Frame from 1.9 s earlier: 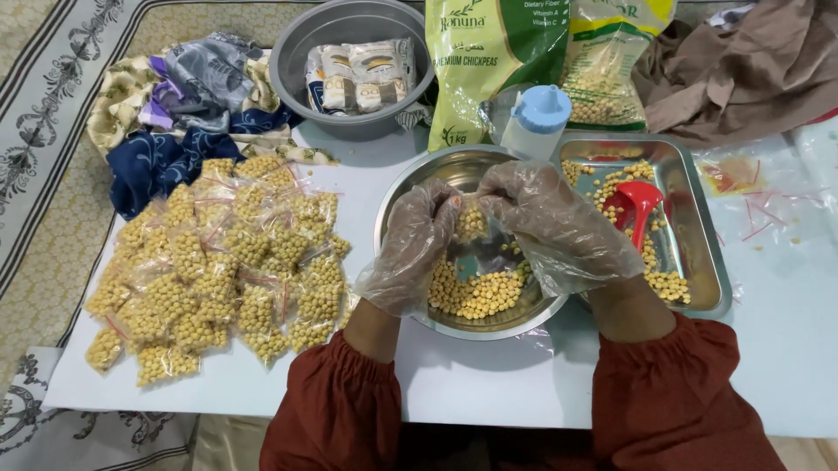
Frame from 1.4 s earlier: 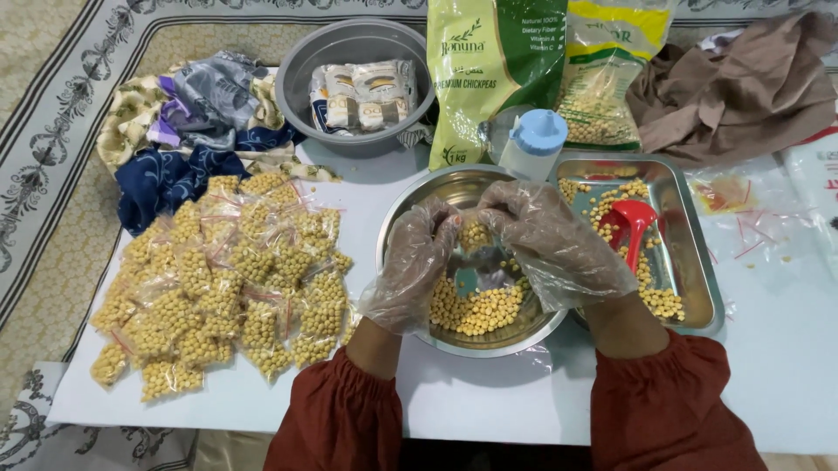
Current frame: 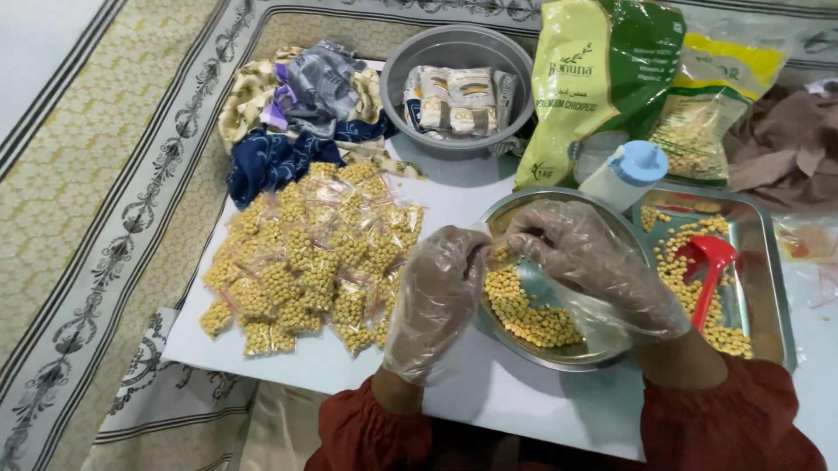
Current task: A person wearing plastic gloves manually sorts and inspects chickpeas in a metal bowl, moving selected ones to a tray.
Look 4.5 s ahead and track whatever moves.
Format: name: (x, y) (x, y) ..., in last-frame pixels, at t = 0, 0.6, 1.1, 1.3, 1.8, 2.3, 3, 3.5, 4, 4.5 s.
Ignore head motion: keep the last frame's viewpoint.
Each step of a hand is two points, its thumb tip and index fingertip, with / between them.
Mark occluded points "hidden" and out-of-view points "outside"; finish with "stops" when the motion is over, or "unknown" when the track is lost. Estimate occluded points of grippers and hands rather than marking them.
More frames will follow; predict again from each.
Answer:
small clear zip bag of chickpeas: (499, 262) (330, 244) (341, 244) hidden hidden hidden hidden hidden hidden hidden
small clear zip bag: hidden hidden hidden hidden hidden hidden hidden (818, 293) (582, 226) (579, 231)
left hand: (489, 249)/(494, 252) (306, 246)/(300, 236) (323, 248)/(320, 232) (400, 248)/(402, 232) (745, 282)/(710, 276) outside/(823, 334) outside outside (580, 234)/(574, 229) (560, 229)/(563, 227)
right hand: (511, 238)/(506, 238) (326, 206)/(324, 215) (400, 208)/(392, 215) (485, 226)/(479, 221) (765, 299)/(763, 289) outside outside outside (605, 219)/(599, 202) (609, 226)/(627, 211)

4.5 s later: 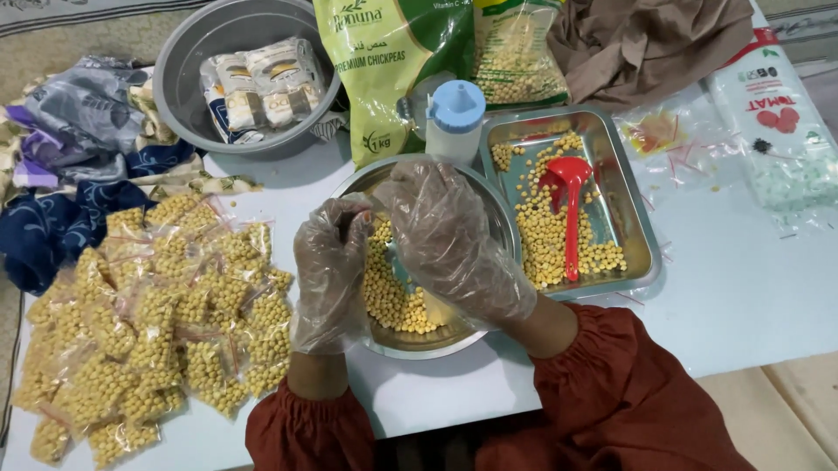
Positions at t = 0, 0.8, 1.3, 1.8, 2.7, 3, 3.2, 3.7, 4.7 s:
small clear zip bag: (376, 209) (376, 211) (370, 197) (372, 215) (380, 221) (370, 211) (372, 218) (378, 227) (358, 222)
left hand: (366, 210)/(369, 207) (365, 206)/(374, 209) (368, 207)/(379, 208) (364, 201)/(372, 205) (372, 216)/(376, 221) (364, 213)/(372, 200) (365, 212)/(372, 203) (365, 223)/(372, 211) (357, 210)/(346, 205)
right hand: (400, 194)/(398, 177) (378, 212)/(370, 200) (379, 207)/(370, 195) (378, 206)/(370, 197) (392, 204)/(378, 203) (383, 222)/(369, 220) (378, 220)/(372, 223) (385, 223)/(385, 219) (446, 190)/(421, 178)

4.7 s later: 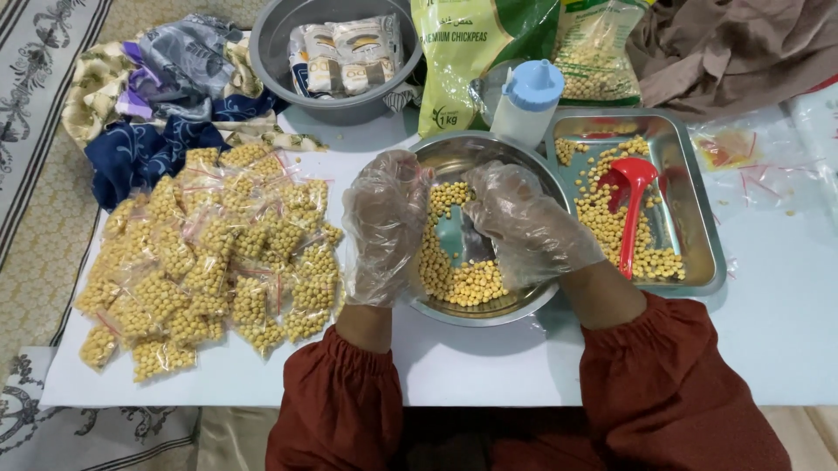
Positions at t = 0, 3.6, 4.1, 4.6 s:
small clear zip bag: (427, 186) (450, 220) (469, 235) (447, 227)
left hand: (428, 174)/(419, 167) (405, 198)/(425, 192) (483, 241)/(471, 225) (423, 208)/(434, 190)
right hand: (508, 179)/(485, 164) (461, 242)/(480, 220) (532, 193)/(531, 183) (524, 201)/(513, 194)

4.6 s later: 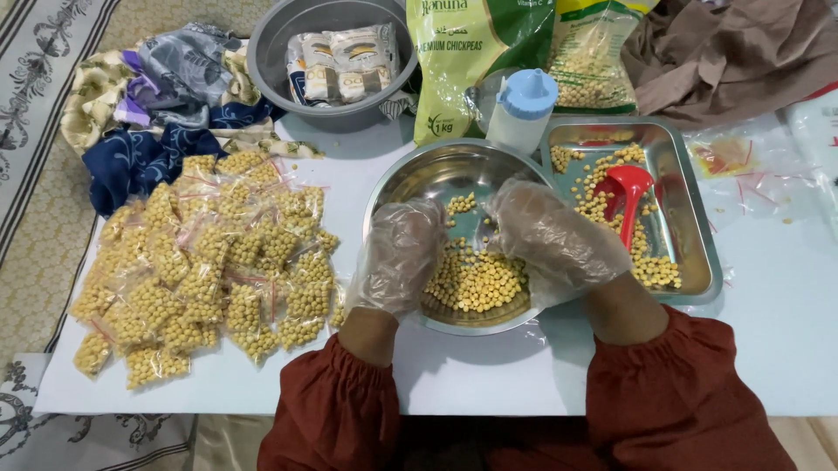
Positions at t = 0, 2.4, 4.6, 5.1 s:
small clear zip bag: (444, 233) (447, 239) (446, 237) (460, 235)
left hand: (420, 214)/(430, 196) (409, 228)/(411, 234) (448, 244)/(434, 233) (471, 241)/(456, 234)
right hand: (520, 207)/(509, 200) (484, 269)/(470, 256) (521, 247)/(497, 251) (484, 208)/(474, 203)

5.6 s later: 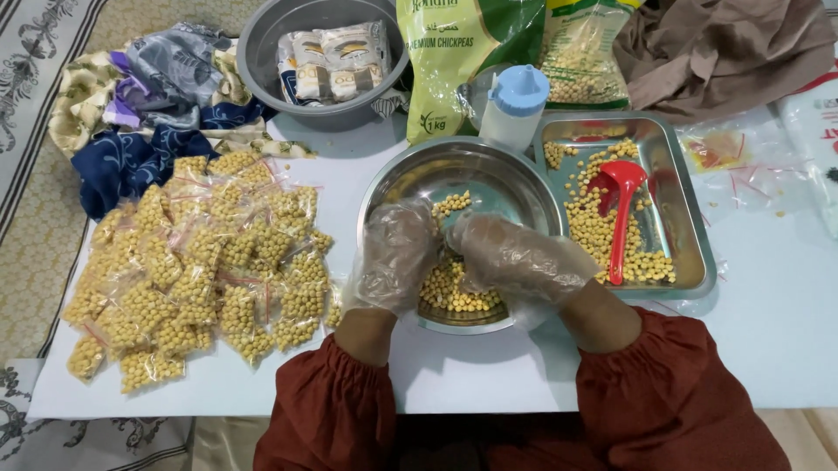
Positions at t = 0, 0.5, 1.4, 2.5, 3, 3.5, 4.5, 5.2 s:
small clear zip bag: (441, 237) (455, 235) (457, 213) (451, 205) (451, 209) (451, 211) (452, 220) (454, 211)
left hand: (383, 233)/(399, 203) (461, 222)/(434, 241) (463, 211)/(453, 190) (464, 206)/(464, 193) (481, 228)/(474, 196) (479, 224)/(471, 201) (447, 190)/(456, 193) (457, 187)/(465, 181)
right hand: (483, 260)/(475, 247) (475, 207)/(474, 211) (476, 200)/(466, 193) (465, 204)/(464, 195) (467, 194)/(460, 188) (466, 199)/(457, 191) (467, 195)/(463, 194) (470, 191)/(464, 196)

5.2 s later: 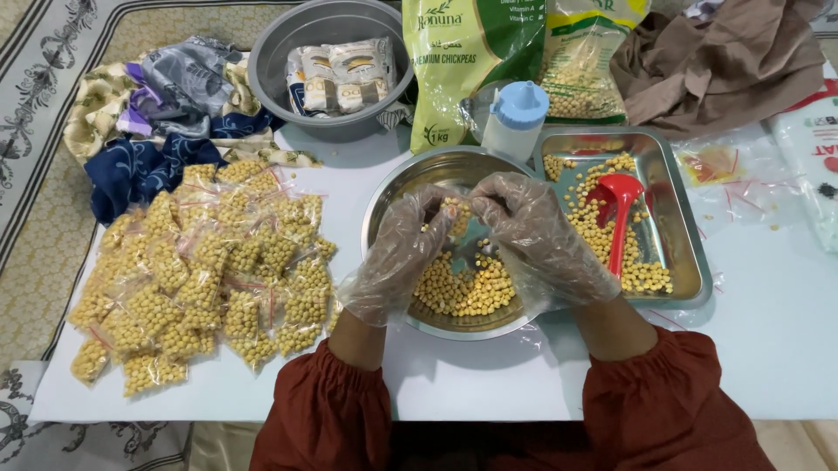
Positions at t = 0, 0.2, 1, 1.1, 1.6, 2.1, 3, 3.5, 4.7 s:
left hand: (462, 194)/(469, 189) (455, 203)/(462, 201) (488, 232)/(490, 216) (484, 230)/(486, 215) (481, 233)/(483, 216) (479, 244)/(480, 221) (471, 226)/(473, 207) (459, 211)/(464, 209) (464, 210)/(468, 211)
right hand: (474, 199)/(468, 204) (466, 204)/(464, 206) (464, 209)/(466, 207) (465, 207)/(465, 206) (465, 211)/(468, 208) stops

